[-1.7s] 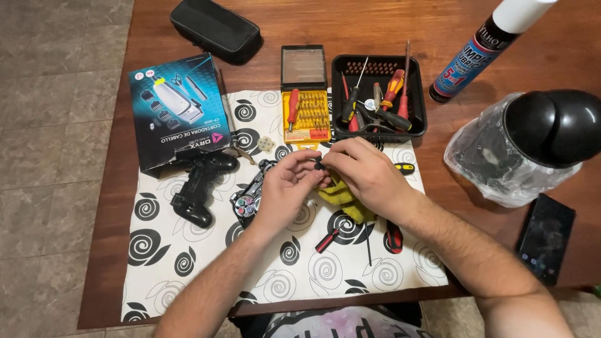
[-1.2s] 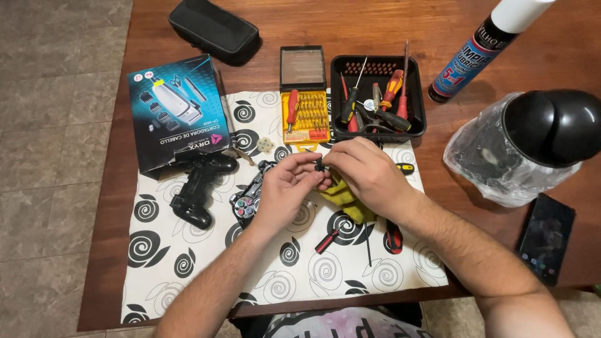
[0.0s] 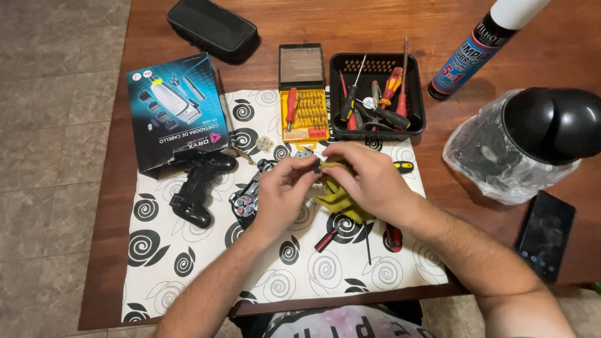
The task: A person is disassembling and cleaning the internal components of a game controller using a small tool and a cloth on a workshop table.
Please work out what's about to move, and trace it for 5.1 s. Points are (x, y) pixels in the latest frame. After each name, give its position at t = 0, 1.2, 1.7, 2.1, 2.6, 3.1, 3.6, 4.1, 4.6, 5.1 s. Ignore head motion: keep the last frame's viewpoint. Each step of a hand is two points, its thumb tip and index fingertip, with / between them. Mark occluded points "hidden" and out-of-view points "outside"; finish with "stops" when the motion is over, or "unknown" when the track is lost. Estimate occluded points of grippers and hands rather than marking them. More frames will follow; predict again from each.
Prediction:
yellow-green cleaning cloth: (340, 196) (345, 199) (346, 191) (347, 189) (350, 187) (342, 187) (344, 190) (344, 193) stops
small black D-pad piece: (317, 166) (318, 170) (306, 157) (308, 159) (308, 161) (312, 163) (313, 163) (314, 165) (317, 170) (316, 172)
left hand: (315, 174)/(314, 159) (316, 179)/(321, 165) (305, 165)/(308, 145) (305, 166)/(310, 145) (310, 169)/(306, 150) (312, 171)/(308, 151) (315, 172)/(312, 154) (316, 174)/(311, 153) (320, 176)/(316, 160) (317, 174)/(317, 162)
right hand: (330, 164)/(323, 153) (325, 172)/(316, 167) (334, 155)/(333, 147) (334, 148)/(334, 146) (341, 136)/(340, 133) (332, 153)/(333, 135) (328, 154)/(319, 150) (328, 168)/(325, 152) (329, 169)/(334, 162) (329, 171)/(337, 163)

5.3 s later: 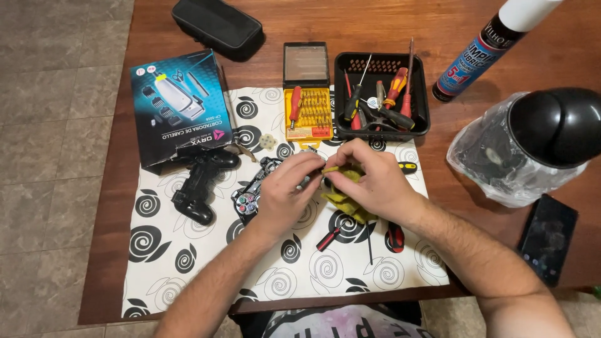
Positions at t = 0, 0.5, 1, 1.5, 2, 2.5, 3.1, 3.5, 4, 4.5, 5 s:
yellow-green cleaning cloth: (347, 195) (347, 195) (362, 194) (418, 150) (364, 184) (360, 193) (357, 193) (358, 179) (344, 185) (339, 185) (336, 188)
left hand: (323, 172)/(325, 162) (321, 173)/(324, 164) (317, 169)/(313, 153) (312, 166)/(308, 151) (317, 168)/(318, 157) (325, 173)/(330, 165) (324, 172)/(329, 165) (317, 170)/(317, 154) (320, 170)/(318, 159) stops
right hand: (331, 172)/(340, 165) (332, 171)/(342, 167) (345, 161)/(340, 155) (470, 77)/(465, 72) (340, 153)/(336, 147) (335, 171)/(328, 164) (335, 168)/(327, 163) (345, 146)/(340, 133) (334, 158)/(329, 152) (334, 160)/(328, 155) (332, 162)/(324, 158)

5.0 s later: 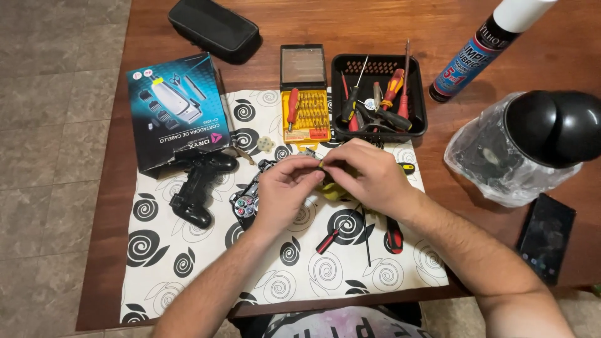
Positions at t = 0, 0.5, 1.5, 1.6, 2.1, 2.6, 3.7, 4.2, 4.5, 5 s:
yellow-green cleaning cloth: (334, 190) (332, 189) (347, 191) (352, 184) (416, 153) (433, 160) (394, 173) stops
small black D-pad piece: (322, 169) (322, 169) (329, 171) (326, 173) (324, 172) (243, 152) (281, 151) stops
beige rubber button pad: (265, 144) (265, 144) (265, 144) (265, 144) (265, 144) (265, 144) hidden (266, 142) (268, 133) (271, 130)
left hand: (320, 174)/(317, 162) (318, 170)/(316, 161) (327, 178)/(323, 169) (325, 180)/(320, 169) (321, 181)/(318, 167) (241, 159)/(234, 148) (279, 162)/(273, 148) (261, 152)/(255, 144) (263, 135)/(257, 132) (265, 131)/(257, 129)
right hand: (330, 164)/(322, 160) (328, 168)/(323, 163) (339, 158)/(333, 157) (341, 153)/(338, 151) (455, 89)/(469, 90) (496, 113)/(494, 121) (415, 162)/(416, 166) stops

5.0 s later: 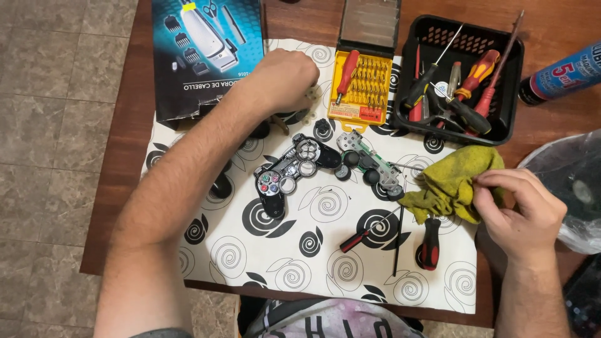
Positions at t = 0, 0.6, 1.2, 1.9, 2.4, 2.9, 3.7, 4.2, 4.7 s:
yellow-green cleaning cloth: (454, 183) (458, 178) (470, 170) (466, 170) (493, 187) (420, 163) (398, 176) (410, 172) (403, 184)
left hand: (306, 96)/(297, 92) (277, 133)/(272, 125) (305, 168)/(301, 159) (314, 178)/(308, 167) (342, 195)/(346, 168) (391, 174)/(394, 153) (406, 204)/(404, 132) (402, 179)/(404, 129) (405, 211)/(419, 149)
right hand: (481, 178)/(483, 183) (461, 197)/(463, 170) (502, 176)/(497, 163) (459, 187)/(473, 170) (481, 186)/(524, 193) (417, 171)/(456, 165) (398, 205)/(436, 140) (403, 186)/(423, 163) (404, 203)/(401, 190)

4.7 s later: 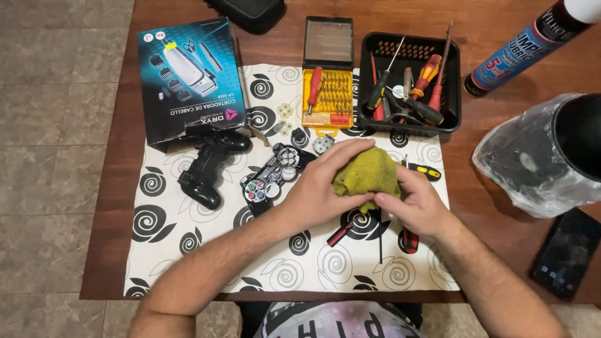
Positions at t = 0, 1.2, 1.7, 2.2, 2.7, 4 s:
yellow-green cleaning cloth: (368, 175) (280, 88) (280, 89) (278, 90) (263, 97) (263, 97)
black controller front shell with buttons: (274, 175) (274, 175) (274, 175) (274, 175) (281, 173) (326, 192)
left hand: (373, 198)/(373, 141) (290, 111)/(277, 78) (264, 98)/(274, 81) (273, 111)/(278, 83) (284, 195)/(265, 157) (301, 189)/(298, 146)
right hand: (375, 194)/(371, 183) (367, 182)/(361, 171) (365, 185)/(360, 174) (365, 187)/(360, 177) (361, 192)/(355, 186) (365, 186)/(346, 183)

